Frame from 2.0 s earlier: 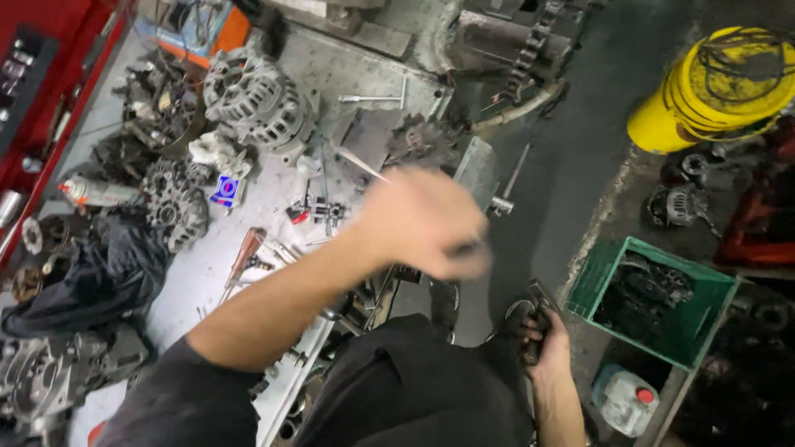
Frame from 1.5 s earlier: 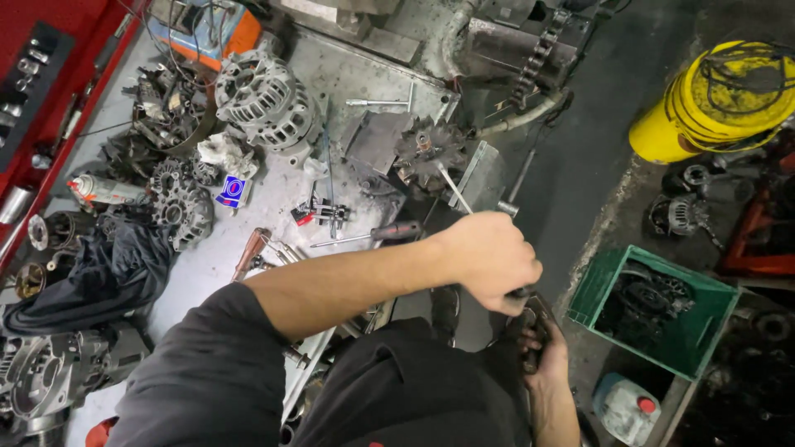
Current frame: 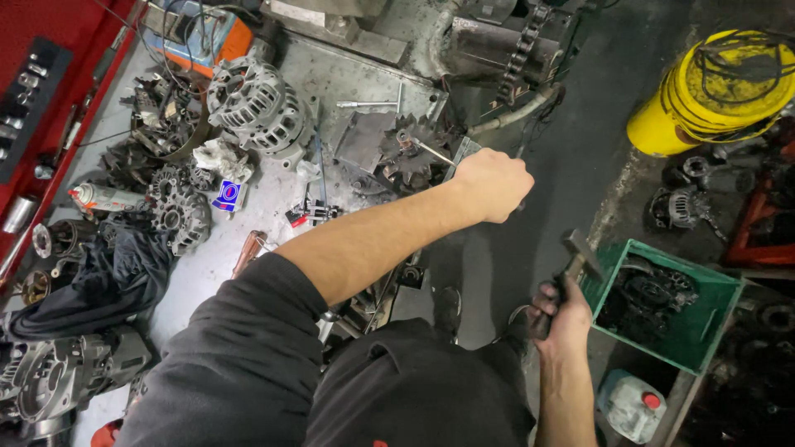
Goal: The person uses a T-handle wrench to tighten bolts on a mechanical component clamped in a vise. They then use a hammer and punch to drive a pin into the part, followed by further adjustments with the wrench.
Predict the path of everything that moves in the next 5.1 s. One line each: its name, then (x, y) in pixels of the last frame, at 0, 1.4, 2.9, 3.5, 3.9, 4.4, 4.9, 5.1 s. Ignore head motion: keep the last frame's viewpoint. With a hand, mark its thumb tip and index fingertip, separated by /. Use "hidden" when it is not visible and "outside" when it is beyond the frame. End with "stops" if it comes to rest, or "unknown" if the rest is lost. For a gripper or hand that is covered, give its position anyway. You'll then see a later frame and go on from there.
black-handled flat screwdriver: (460, 168) (462, 168) (366, 117) (373, 84) (374, 95) (378, 107) (384, 85) (465, 112)
hammer: (565, 281) (535, 262) (552, 311) (569, 252) (594, 161) (593, 147) (600, 132) (593, 143)
left hand: (500, 206)/(505, 193) (506, 205)/(509, 191) (390, 135)/(373, 104) (399, 81)/(376, 79) (401, 88)/(379, 80) (402, 92)/(387, 86) (400, 66)/(376, 80) (583, 92)/(537, 92)
right hand: (566, 276)/(559, 281) (544, 258)/(542, 264) (555, 299)/(551, 310) (567, 239)/(568, 253) (590, 157)/(589, 160) (584, 141)/(590, 144) (594, 136)/(598, 138) (584, 147)/(589, 150)

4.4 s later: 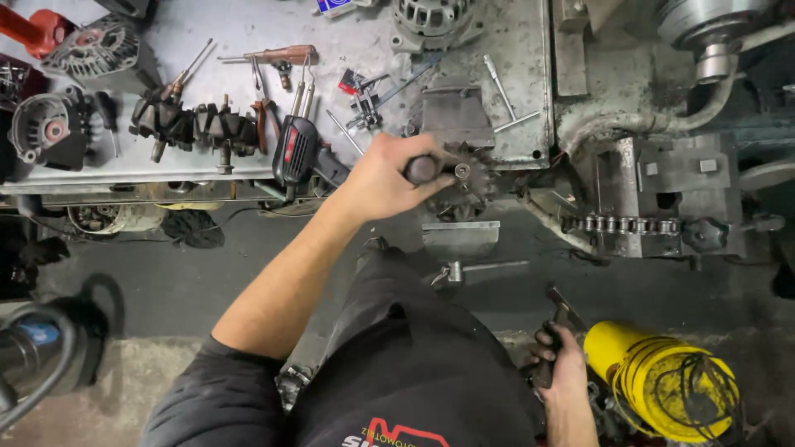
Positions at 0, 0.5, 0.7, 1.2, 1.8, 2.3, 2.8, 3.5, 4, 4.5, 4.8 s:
black-handled flat screwdriver: (422, 169) (434, 173) (460, 262) (458, 265) (424, 250) (419, 249) (421, 244) (425, 244) (424, 244) (422, 249) (432, 254)
hammer: (553, 335) (569, 336) (554, 336) (458, 376) (406, 370) (401, 356) (392, 364) (397, 348) (394, 363) (386, 350) (390, 352)
left hand: (453, 182)/(447, 164) (462, 176)/(434, 162) (523, 370)/(508, 324) (460, 353)/(462, 329) (412, 315)/(420, 300) (415, 303)/(414, 293) (416, 303)/(418, 292) (417, 304)/(419, 292) (422, 302)/(425, 295) (418, 310)/(423, 302) (421, 313)/(425, 305)
right hand: (555, 325)/(555, 331) (562, 333)/(562, 337) (546, 331)/(546, 335) (462, 365)/(456, 369) (412, 362)/(404, 367) (409, 354)/(395, 355) (399, 348)/(391, 342) (407, 339)/(396, 337) (409, 354)/(391, 350) (393, 342)/(392, 341) (394, 345)/(387, 347)

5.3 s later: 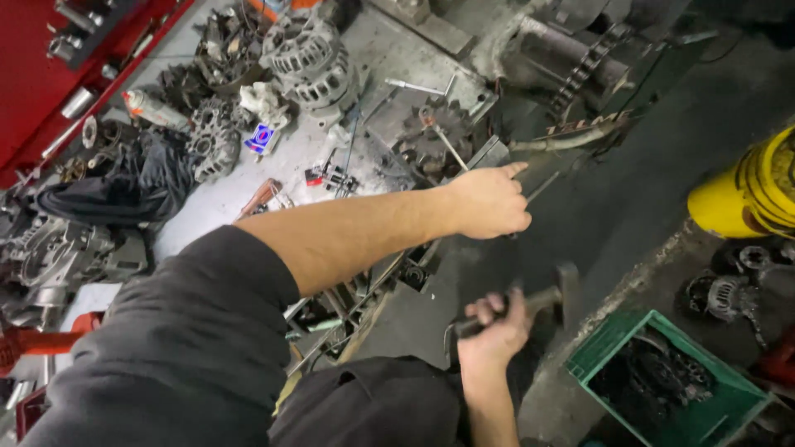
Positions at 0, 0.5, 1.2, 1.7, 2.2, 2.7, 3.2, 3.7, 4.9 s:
black-handled flat screwdriver: (470, 174) (461, 177) (465, 171) (462, 166) (457, 162) (456, 162) (457, 158) (452, 162) (419, 127)
hammer: (522, 309) (516, 311) (494, 289) (527, 295) (510, 284) (493, 279) (514, 285) (525, 290) (643, 278)
left hand: (505, 226)/(502, 220) (496, 231)/(493, 225) (504, 223)/(499, 218) (504, 218)/(498, 213) (499, 215)/(499, 207) (497, 214)/(495, 208) (499, 211)/(497, 205) (495, 215)/(491, 209) (432, 132)/(418, 114)
right hand: (521, 297)/(512, 305) (497, 286)/(496, 282) (488, 277)/(489, 279) (520, 282)/(515, 293) (490, 277)/(492, 276) (472, 278)/(482, 273) (513, 276)/(511, 282) (497, 270)/(499, 271) (636, 265)/(641, 279)

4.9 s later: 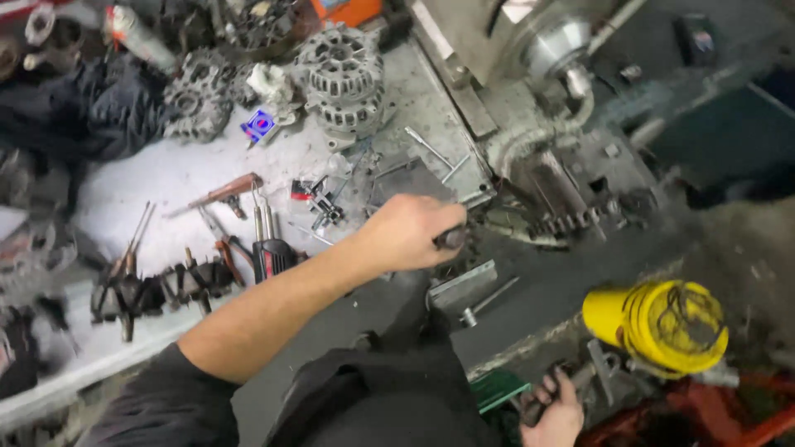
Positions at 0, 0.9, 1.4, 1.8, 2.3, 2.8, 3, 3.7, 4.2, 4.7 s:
black-handled flat screwdriver: (447, 237) (424, 241) (371, 263) (334, 290) (317, 303) (302, 316) (303, 317) (316, 208) (302, 206) (300, 185)
hammer: (562, 387) (467, 120) (463, 146) stops
left hand: (457, 247)/(451, 226) (452, 234)/(440, 225) (402, 247)/(376, 254) (357, 281)/(337, 282) (330, 304)/(313, 298) (316, 319)/(297, 314) (315, 317)/(299, 313) (343, 207)/(349, 197) (335, 208)/(334, 194) (409, 288)/(390, 258)
right hand: (561, 375)/(560, 388) (469, 139)/(481, 115) (494, 249)/(476, 234) (459, 254)/(471, 236) (452, 250)/(470, 250) (468, 270)/(460, 244) (455, 273)/(453, 254) (472, 300)/(478, 270) (454, 285)/(452, 260) (467, 255)/(441, 239)

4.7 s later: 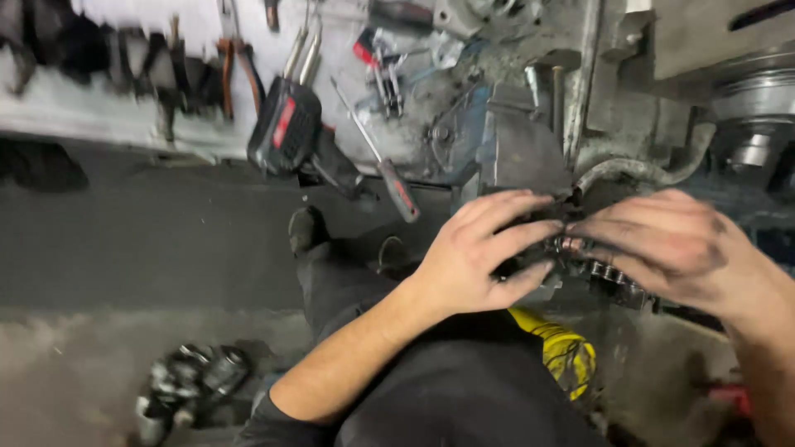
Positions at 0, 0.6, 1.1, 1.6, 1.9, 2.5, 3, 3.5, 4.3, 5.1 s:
left hand: (543, 270)/(552, 224) (556, 293)/(543, 244) (558, 279)/(556, 256) (567, 243)/(555, 227) (564, 236)/(556, 219) (550, 224)/(554, 201) (557, 217)/(548, 188) (539, 161)/(497, 141) (524, 252)/(540, 233) (298, 245)/(291, 233)
right hand: (605, 258)/(589, 223) (593, 205)/(586, 182) (587, 209)/(576, 189) (586, 217)/(575, 196) (584, 219)/(580, 198) (606, 215)/(607, 192) (612, 230)/(613, 212) (612, 271)/(619, 256) (595, 290)/(604, 274) (573, 211)/(531, 190)

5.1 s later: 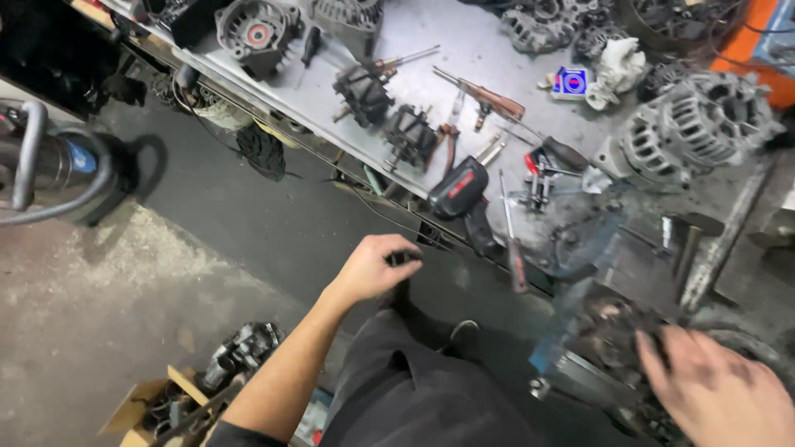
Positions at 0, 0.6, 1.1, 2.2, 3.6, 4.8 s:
small metal bearing puller: (539, 187) (539, 187) (528, 168) outside (510, 416) (479, 437)
left hand: (417, 268)/(416, 257) (407, 195)/(408, 181) (542, 196)/(514, 166) outside (499, 440)/(505, 392) (476, 436)/(486, 418)
right hand: (682, 374)/(641, 330) (653, 371)/(662, 365) (646, 413)/(685, 390) (772, 424)/outside outside (501, 438)/(513, 426)

